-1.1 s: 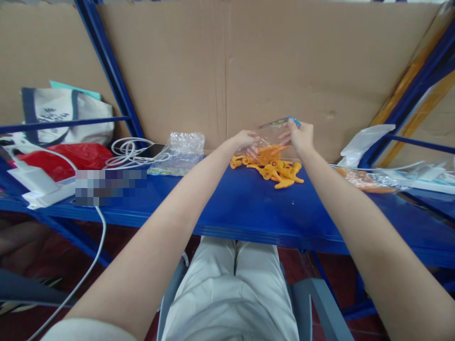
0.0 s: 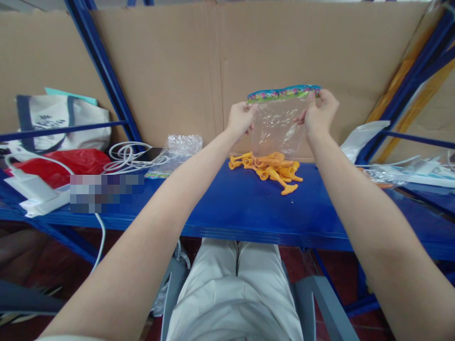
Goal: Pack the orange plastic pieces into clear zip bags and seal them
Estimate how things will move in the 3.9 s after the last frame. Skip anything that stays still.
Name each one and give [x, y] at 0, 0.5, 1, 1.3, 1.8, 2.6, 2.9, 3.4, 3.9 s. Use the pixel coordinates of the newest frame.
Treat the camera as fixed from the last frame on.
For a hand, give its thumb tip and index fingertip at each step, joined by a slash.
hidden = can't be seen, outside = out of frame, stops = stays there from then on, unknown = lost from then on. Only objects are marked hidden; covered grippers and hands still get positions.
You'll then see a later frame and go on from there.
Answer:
clear zip bag with colorful strip: [280, 121] [276, 114] [274, 104] [248, 138] [257, 157] [255, 151] [255, 152] [256, 154] [251, 159]
left hand: [256, 100]/[255, 110] [244, 83]/[251, 104] [231, 96]/[238, 114] [235, 140]/[232, 145] [240, 148]/[241, 158] [230, 149]/[230, 154] [230, 150]/[231, 157] [233, 150]/[234, 156] [224, 148]/[228, 151]

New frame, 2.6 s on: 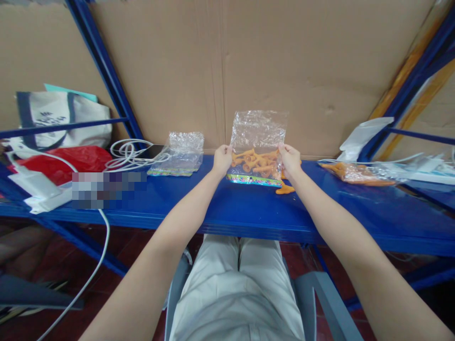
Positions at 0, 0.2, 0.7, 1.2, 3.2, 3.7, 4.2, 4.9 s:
clear zip bag with colorful strip: [257, 148] [257, 149] [258, 151] [253, 156] hidden [182, 150] stops

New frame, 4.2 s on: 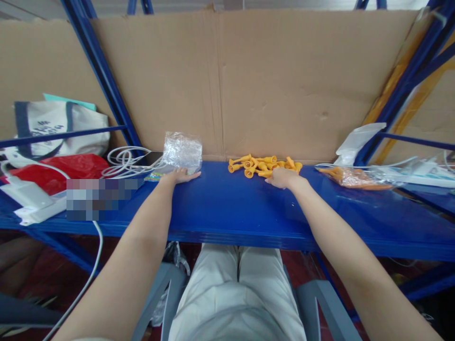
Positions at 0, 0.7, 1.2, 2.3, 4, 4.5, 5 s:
clear zip bag with colorful strip: [360, 178] [360, 178] [360, 178] [360, 178] hidden [332, 147] [254, 165]

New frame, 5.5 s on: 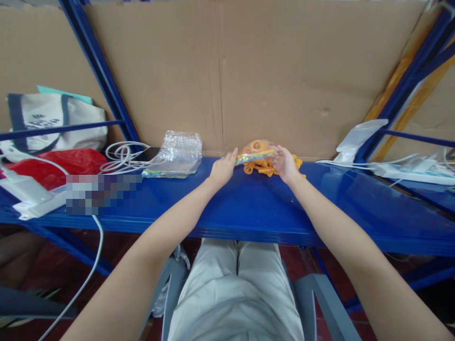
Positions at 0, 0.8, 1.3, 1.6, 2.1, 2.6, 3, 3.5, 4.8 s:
clear zip bag with colorful strip: [257, 152] [254, 155] [254, 155] [259, 147] [263, 137] [264, 134] [261, 135] [266, 140] [255, 119]
left hand: [229, 164]/[236, 149] [234, 163]/[238, 160] [238, 165]/[242, 156] [240, 149]/[244, 145] [246, 128]/[249, 132] [249, 132]/[249, 131] [247, 131]/[246, 135] [251, 136]/[256, 143] [242, 106]/[243, 117]
right hand: [275, 143]/[268, 150] [268, 153]/[263, 152] [270, 153]/[267, 151] [275, 143]/[274, 141] [278, 117]/[280, 117] [278, 104]/[277, 111] [276, 104]/[271, 111] [268, 120]/[271, 125] [270, 99]/[273, 103]

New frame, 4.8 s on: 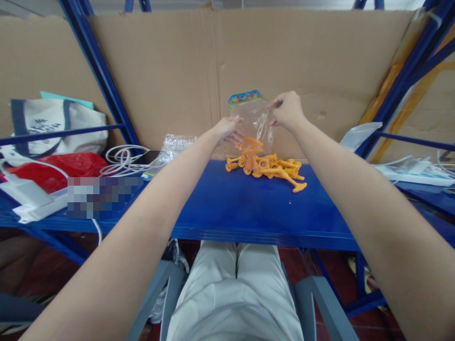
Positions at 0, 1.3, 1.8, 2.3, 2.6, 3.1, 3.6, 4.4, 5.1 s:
clear zip bag with colorful strip: [252, 123] hidden [177, 157] [175, 156] [174, 158] stops
orange T-shaped plastic piece: hidden [211, 192] [214, 191] [214, 191] [220, 190] [244, 187] stops
right hand: [267, 104]/[270, 107] [221, 188]/[216, 179] [223, 192]/[215, 185] [224, 189]/[217, 184] [227, 187]/[222, 188] [246, 162]/[241, 164] [249, 159]/[248, 155] [248, 167]/[248, 162] [257, 170]/[256, 168]

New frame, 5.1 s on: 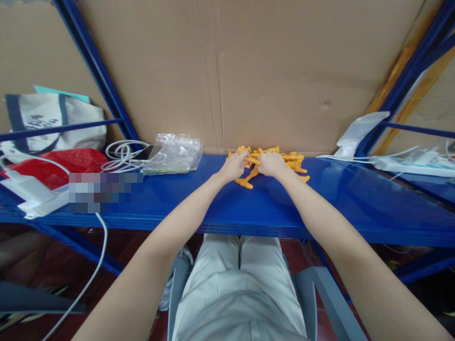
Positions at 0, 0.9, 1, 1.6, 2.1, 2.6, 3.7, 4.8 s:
orange T-shaped plastic piece: hidden hidden hidden hidden [231, 156] [224, 151] [218, 148] [207, 160]
left hand: [245, 162]/[250, 159] [242, 160]/[241, 152] [242, 160]/[241, 152] [241, 166]/[242, 158] [242, 161]/[240, 153] [231, 153]/[229, 148] [230, 153]/[227, 149] [214, 171]/[215, 170]
right hand: [259, 163]/[258, 161] [249, 160]/[250, 158] [249, 160]/[251, 157] [251, 160]/[249, 156] [252, 158]/[247, 153] [248, 162]/[246, 154] [237, 170]/[235, 164] [240, 169]/[239, 165]

